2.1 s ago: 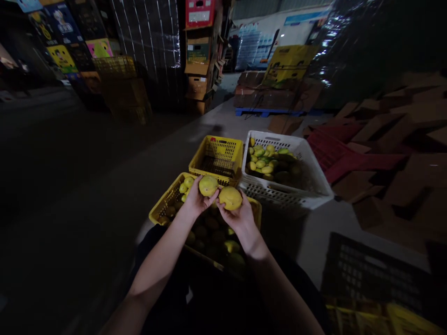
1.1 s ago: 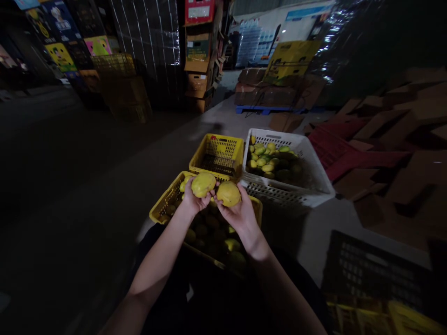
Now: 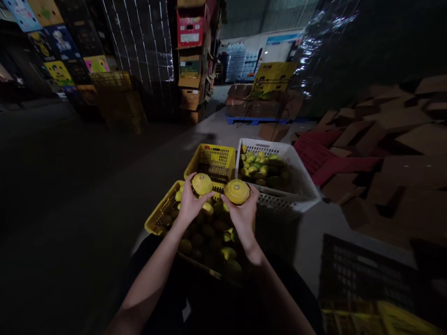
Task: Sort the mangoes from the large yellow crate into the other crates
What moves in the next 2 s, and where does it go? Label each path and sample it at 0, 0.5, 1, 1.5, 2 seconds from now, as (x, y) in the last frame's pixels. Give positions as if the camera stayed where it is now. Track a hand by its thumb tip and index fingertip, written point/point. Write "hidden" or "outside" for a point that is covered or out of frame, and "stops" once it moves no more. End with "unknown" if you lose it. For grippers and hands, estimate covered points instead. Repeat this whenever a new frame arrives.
pale yellow mango: (202, 184) (209, 191) (206, 185) (201, 180) (197, 177)
long golden-yellow mango: (237, 192) (238, 194) (245, 188) (242, 183) (237, 183)
left hand: (214, 191)/(198, 175) (212, 197)/(206, 180) (214, 197)/(195, 178) (197, 184)/(195, 175) (190, 183)/(191, 173)
right hand: (222, 195)/(246, 186) (224, 195)/(248, 188) (229, 196)/(256, 187) (238, 192)/(246, 185) (241, 189)/(241, 183)

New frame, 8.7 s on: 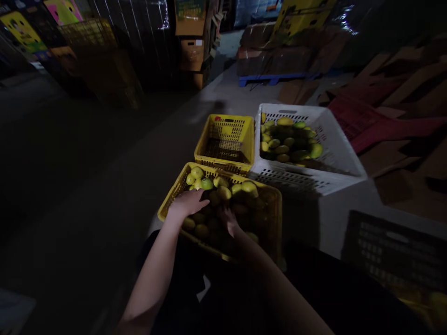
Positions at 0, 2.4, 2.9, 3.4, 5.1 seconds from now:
large green-yellow mango: (207, 184) (230, 193) (224, 181) (238, 180) (230, 185)
small orange-yellow mango: hidden (276, 205) (271, 192) (289, 187) hidden
left hand: (208, 201)/(203, 196) (224, 186)/(232, 184) (229, 178)/(224, 171) (260, 203)/(230, 166) (220, 166)/(232, 174)
right hand: (213, 206)/(212, 202) (287, 195)/(279, 191) (280, 187)/(273, 183) (270, 194)/(303, 179) unknown

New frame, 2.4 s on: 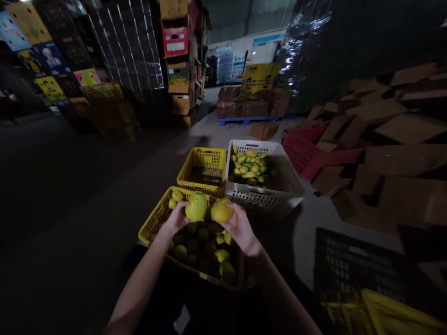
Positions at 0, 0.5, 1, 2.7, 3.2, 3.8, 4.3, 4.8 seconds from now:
large green-yellow mango: (196, 207) (190, 196) (193, 193) (197, 200) (196, 203) (191, 211) (223, 189) (217, 195)
small orange-yellow mango: (221, 211) (217, 201) (220, 195) hidden (212, 194) (198, 192) (191, 192) (193, 194)
left hand: (190, 201)/(198, 199) (189, 192)/(191, 189) (204, 206)/(188, 183) (187, 185)/(198, 192) (189, 192)/(198, 193) (192, 190)/(197, 194) (199, 197)/(191, 183) (201, 199)/(194, 183)
right hand: (226, 203)/(225, 201) (220, 197)/(220, 195) (212, 200)/(226, 189) unknown

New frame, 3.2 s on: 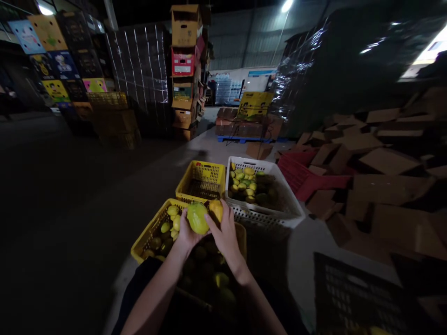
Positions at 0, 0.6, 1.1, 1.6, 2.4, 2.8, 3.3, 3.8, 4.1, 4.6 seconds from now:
large green-yellow mango: (198, 218) (194, 227) (228, 206) (221, 211) (220, 211) (222, 206) (209, 213) (224, 265) (224, 265) (220, 265)
small orange-yellow mango: (216, 210) (201, 207) (195, 206) (197, 209) (198, 208) (193, 204) (184, 214) (169, 257) (159, 286) (154, 290)
left hand: (191, 206)/(200, 208) (195, 204)/(200, 209) (202, 212)/(195, 197) (206, 214)/(199, 197) (208, 216)/(198, 197) (200, 209)/(189, 198) (182, 207)/(183, 205) unknown
right hand: (207, 214)/(219, 199) (190, 232)/(195, 212) (219, 210)/(234, 197) (217, 215)/(227, 202) (215, 214)/(225, 201) (212, 212)/(224, 197) (211, 212)/(212, 207) (217, 256)/(220, 248) (216, 257)/(220, 251) (211, 259)/(215, 252)

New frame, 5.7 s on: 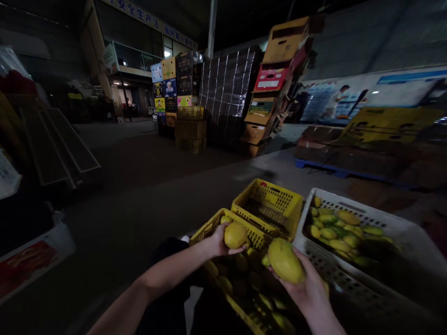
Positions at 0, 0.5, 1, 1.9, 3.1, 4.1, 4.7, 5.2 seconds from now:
large green-yellow mango: (285, 261) (286, 261) (280, 260) (281, 251) (278, 247) (276, 256) (277, 252) (274, 249)
small orange-yellow mango: (235, 235) (236, 234) (237, 235) (246, 236) (238, 231) (235, 230) (240, 231) (247, 234)
left hand: (231, 223)/(243, 232) (229, 222)/(243, 231) (231, 225)/(243, 233) (256, 252)/(243, 225) (234, 223)/(242, 225) (230, 220)/(242, 227) (247, 234)/(236, 222) (253, 251)/(237, 223)
right hand: (287, 246)/(286, 248) (289, 248)/(283, 249) (288, 251)/(286, 252) (266, 252)/(293, 247) (293, 251)/(280, 245) (288, 248)/(271, 245) (283, 250)/(279, 247) (260, 255)/(286, 243)

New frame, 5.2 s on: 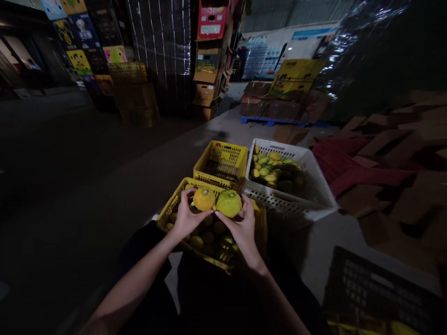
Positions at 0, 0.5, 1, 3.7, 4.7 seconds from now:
left hand: (211, 212)/(194, 190) (202, 202)/(202, 195) (202, 197)/(206, 193) (196, 240)/(193, 235) (191, 252)/(195, 244)
right hand: (217, 213)/(237, 194) (245, 202)/(237, 199) (233, 202)/(228, 195) (234, 215)/(228, 211) (268, 216)/(266, 212)

